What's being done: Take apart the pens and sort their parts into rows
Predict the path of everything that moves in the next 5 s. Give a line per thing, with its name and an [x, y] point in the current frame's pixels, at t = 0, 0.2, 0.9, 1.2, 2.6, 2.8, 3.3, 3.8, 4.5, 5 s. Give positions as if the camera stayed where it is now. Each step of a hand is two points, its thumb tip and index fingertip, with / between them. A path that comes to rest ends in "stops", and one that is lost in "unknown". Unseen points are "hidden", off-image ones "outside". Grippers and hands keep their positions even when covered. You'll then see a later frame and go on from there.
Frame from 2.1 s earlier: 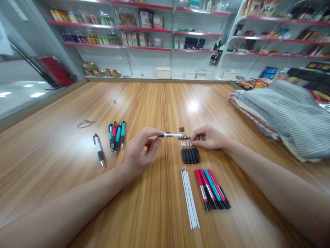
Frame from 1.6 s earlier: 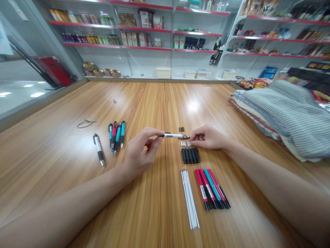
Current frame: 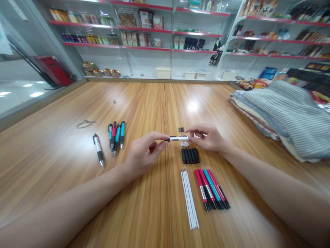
white pen barrel with black end: [178, 138] [178, 139] [193, 114] [196, 113] [203, 120] [202, 125] [216, 170] [225, 180] [222, 182] [221, 184]
left hand: [165, 145]/[167, 139] [165, 146]/[168, 139] [166, 148]/[169, 145] [164, 148]/[168, 144] [164, 148]/[170, 146] [163, 148]/[168, 144] [163, 146]/[168, 142] stops
right hand: [189, 140]/[185, 132] [185, 144]/[182, 138] [201, 120]/[201, 122] [205, 117]/[203, 119] [201, 116]/[199, 114] [200, 118]/[198, 118] [208, 157]/[211, 155] [212, 166]/[215, 162] [222, 173]/[222, 170] [221, 182]/[228, 185]

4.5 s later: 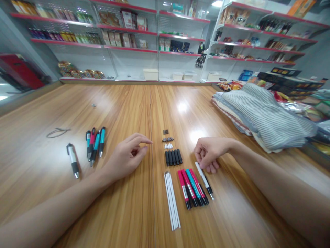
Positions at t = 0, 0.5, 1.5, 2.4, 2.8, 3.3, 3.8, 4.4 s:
teal pen with black grip: [102, 141] [102, 141] [102, 141] [102, 141] [106, 131] [115, 129] [125, 128] [165, 148]
left hand: [147, 149]/[151, 145] [147, 149]/[152, 145] [147, 149]/[153, 146] [144, 144]/[145, 138] [122, 137]/[109, 139] [109, 137]/[111, 136] [124, 135]/[125, 139] [157, 153]/[162, 148]
right hand: [203, 171]/[204, 168] [202, 180]/[209, 181] [200, 181]/[209, 185] [187, 125]/[189, 129] [185, 130]/[187, 134] [185, 130]/[186, 135] [185, 130]/[186, 135] [175, 151]/[169, 145]

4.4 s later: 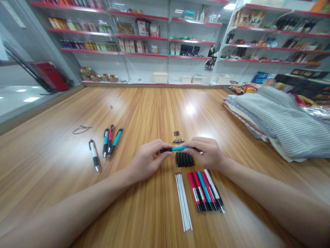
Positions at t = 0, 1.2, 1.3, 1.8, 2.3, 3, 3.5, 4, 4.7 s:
teal pen with black grip: [178, 149] [174, 145] [175, 142] [174, 142] [174, 144] [178, 144] [174, 143] stops
left hand: [169, 153]/[173, 149] [167, 147]/[172, 146] [164, 142]/[168, 141] [163, 141]/[159, 153] [163, 142]/[162, 153] [163, 148]/[161, 156] [163, 147]/[164, 146] [161, 148]/[161, 143] [159, 144]/[163, 144]
right hand: [187, 152]/[181, 147] [189, 144]/[187, 146] [191, 140]/[191, 145] [191, 140]/[195, 150] [193, 140]/[196, 149] [194, 136]/[198, 148] [193, 139]/[197, 150] [194, 137]/[197, 148] [192, 140]/[191, 147]

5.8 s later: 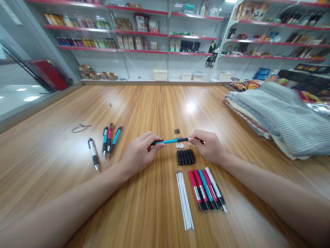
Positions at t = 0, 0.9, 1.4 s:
left hand: [162, 145]/[162, 143] [157, 139]/[155, 149] [157, 138]/[155, 149]
right hand: [190, 139]/[189, 143] [192, 136]/[189, 135] [192, 138]/[187, 136]

